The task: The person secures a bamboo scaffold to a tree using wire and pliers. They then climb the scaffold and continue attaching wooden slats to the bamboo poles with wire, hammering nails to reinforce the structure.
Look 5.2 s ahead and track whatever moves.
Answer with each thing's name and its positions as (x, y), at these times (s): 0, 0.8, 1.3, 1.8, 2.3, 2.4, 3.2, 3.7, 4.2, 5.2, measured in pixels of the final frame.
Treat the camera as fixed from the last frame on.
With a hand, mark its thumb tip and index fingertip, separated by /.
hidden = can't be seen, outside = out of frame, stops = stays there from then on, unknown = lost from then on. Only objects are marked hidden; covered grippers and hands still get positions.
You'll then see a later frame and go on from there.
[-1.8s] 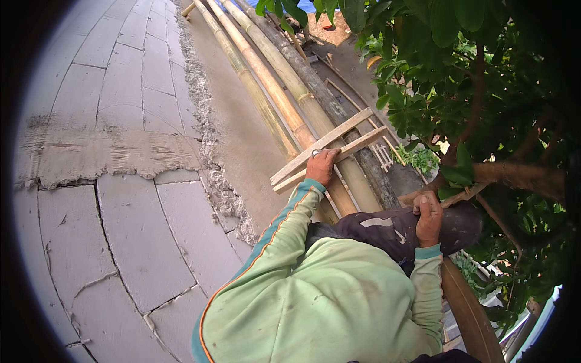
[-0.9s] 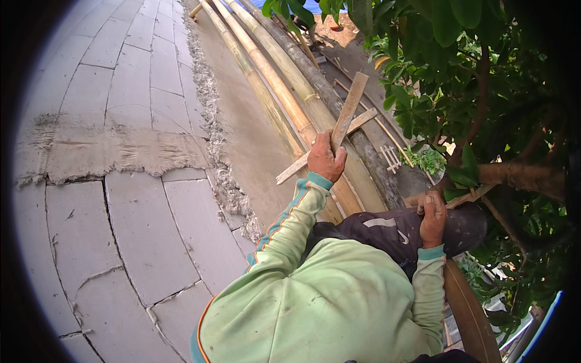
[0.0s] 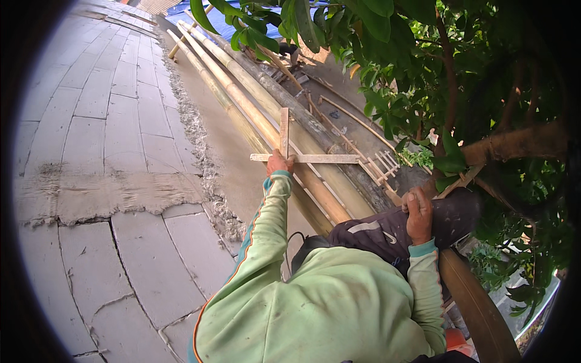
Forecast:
reddish-brown wooden slat: (284, 145) (300, 145) (272, 158) (310, 182) (314, 182) (316, 181) (322, 178) stops
thin tie wire: hidden hidden hidden hidden hidden hidden (344, 158) (355, 152) (358, 171) (391, 167)
left hand: (295, 159)/(280, 153) (298, 165)/(290, 156) (268, 151)/(268, 150) (293, 181)/(302, 178) (295, 181)/(306, 180) (297, 183)/(309, 182) (344, 173)/(343, 156) (347, 172)/(352, 169) (347, 171)/(342, 186) (308, 202)/(303, 187)
right hand: (410, 193)/(407, 203) (409, 193)/(405, 201) (409, 193)/(405, 203) (409, 193)/(406, 202) (406, 193)/(404, 203) (404, 194)/(403, 202) (365, 219)/(370, 216) (373, 212)/(376, 212) (375, 186)/(376, 167) (390, 177)/(388, 175)

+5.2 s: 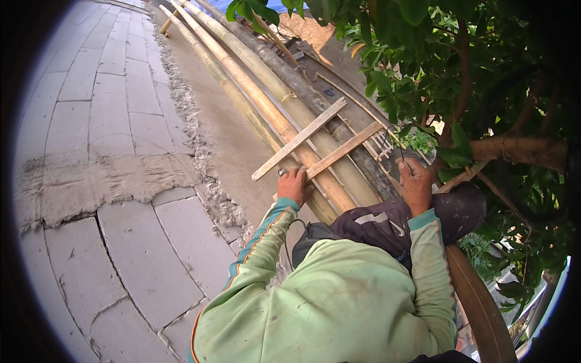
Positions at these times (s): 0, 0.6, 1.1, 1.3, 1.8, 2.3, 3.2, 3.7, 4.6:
reddish-brown wooden slat: (329, 161) (310, 190) (287, 209) (273, 214) (292, 222) (291, 213) (295, 218) (297, 220) (295, 211)
thin tie wire: (402, 155) (406, 152) (367, 152) (362, 151) (332, 161) (335, 163) (320, 155) (321, 152) (319, 149)
left hand: (310, 184)/(305, 169) (288, 225)/(279, 214) (271, 248)/(261, 241) (269, 256)/(258, 254) (294, 237)/(284, 235) (294, 224)/(285, 220) (296, 239)/(288, 231) (300, 239)/(294, 230) (294, 222)/(292, 215)
right hand: (401, 165)/(398, 163) (405, 162)/(400, 161) (378, 164)/(377, 161) (377, 163)/(377, 160) (351, 164)/(351, 165) (349, 155)/(350, 156) (329, 155)/(330, 157) (328, 151)/(330, 153) (327, 150)/(330, 152)

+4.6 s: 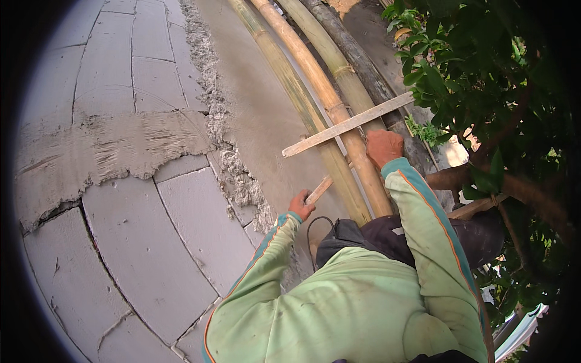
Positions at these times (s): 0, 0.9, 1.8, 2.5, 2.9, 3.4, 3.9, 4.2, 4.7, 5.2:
reddish-brown wooden slat: (316, 193) (322, 182) (323, 174) (327, 173) (343, 153) (355, 137) (356, 134) (355, 134) (359, 133) (360, 131)
left hand: (313, 205)/(311, 195) (313, 200)/(310, 190) (312, 194)/(311, 180) (314, 184)/(312, 176) (318, 172)/(316, 160) (329, 159)/(323, 148) (328, 152)/(325, 141) (325, 151)/(316, 139) (316, 159)/(312, 151) (316, 152)/(331, 146)
right hand: (373, 140)/(374, 141) (371, 140)/(373, 142) (371, 140)/(374, 142) (373, 141)/(374, 141) (373, 141)/(373, 142) (373, 139)/(373, 140) (373, 142)/(374, 141) (370, 137)/(372, 135) (371, 133)/(373, 130) (374, 131)/(373, 130)

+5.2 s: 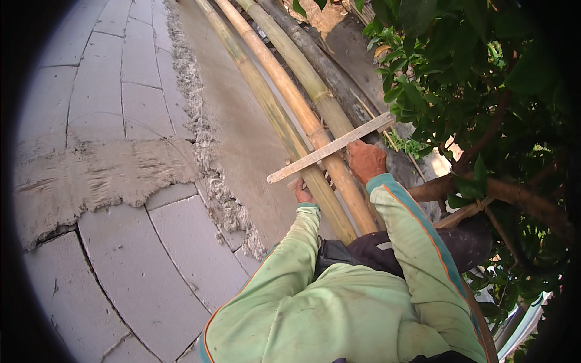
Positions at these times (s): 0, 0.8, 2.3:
pale wooden slat: (330, 148) (330, 148) (321, 208)
left hand: (300, 177)/(314, 170) (286, 185)/(306, 177) (312, 221)/(311, 208)

